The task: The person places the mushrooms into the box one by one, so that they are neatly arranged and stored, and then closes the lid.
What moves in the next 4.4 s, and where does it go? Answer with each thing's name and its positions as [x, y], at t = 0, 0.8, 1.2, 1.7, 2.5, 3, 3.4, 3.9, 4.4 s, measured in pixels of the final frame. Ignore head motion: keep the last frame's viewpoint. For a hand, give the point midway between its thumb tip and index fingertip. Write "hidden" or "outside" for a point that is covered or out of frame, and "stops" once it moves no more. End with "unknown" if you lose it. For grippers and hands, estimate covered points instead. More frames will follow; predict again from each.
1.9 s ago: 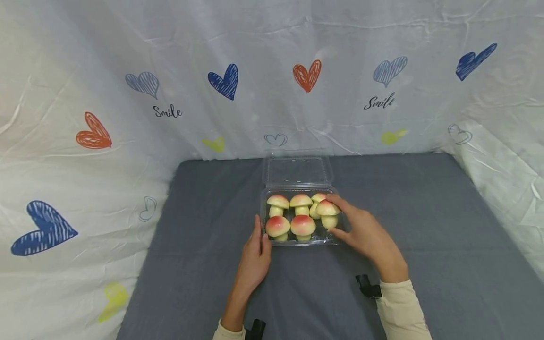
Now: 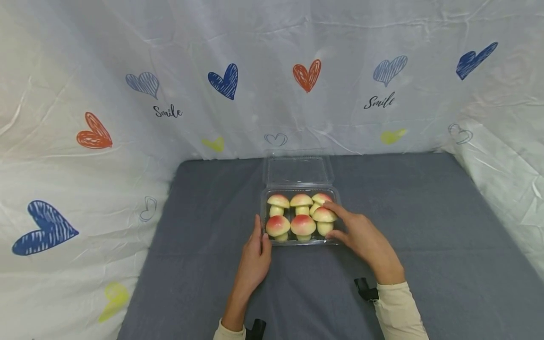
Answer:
left hand: [261, 225] [261, 225] [261, 225] [261, 225] [244, 181] [251, 170] [257, 164] [258, 160] [258, 155]
right hand: [324, 222] [326, 222] [325, 224] [323, 226] [344, 172] [338, 164] [335, 161] [333, 155] [334, 149]

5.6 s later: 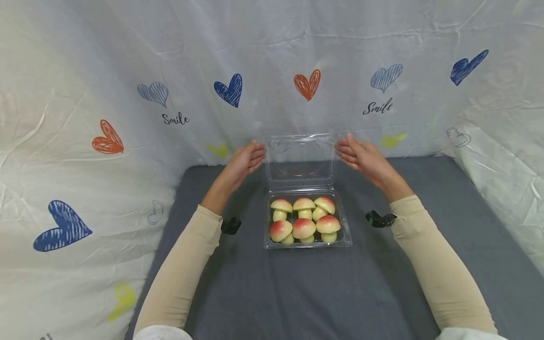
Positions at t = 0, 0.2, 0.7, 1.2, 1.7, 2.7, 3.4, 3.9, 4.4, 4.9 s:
clear plastic box with hinged lid: [303, 194] [303, 194] [305, 198] [305, 201] [305, 205] [306, 212] [306, 214] stops
left hand: [258, 143] [258, 144] [259, 147] [260, 156] [260, 170] [262, 192] [262, 207] [259, 218] [262, 226] [267, 243]
right hand: [342, 138] [342, 139] [346, 145] [348, 156] [349, 168] [352, 197] [352, 211] [351, 222] [348, 230] [346, 242]

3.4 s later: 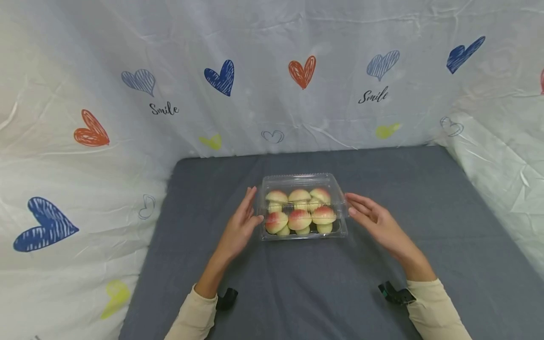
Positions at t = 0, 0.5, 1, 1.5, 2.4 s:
left hand: [257, 201] [254, 211] [257, 220] [263, 237] [262, 241]
right hand: [348, 203] [346, 214] [343, 221] [342, 233] [341, 238]

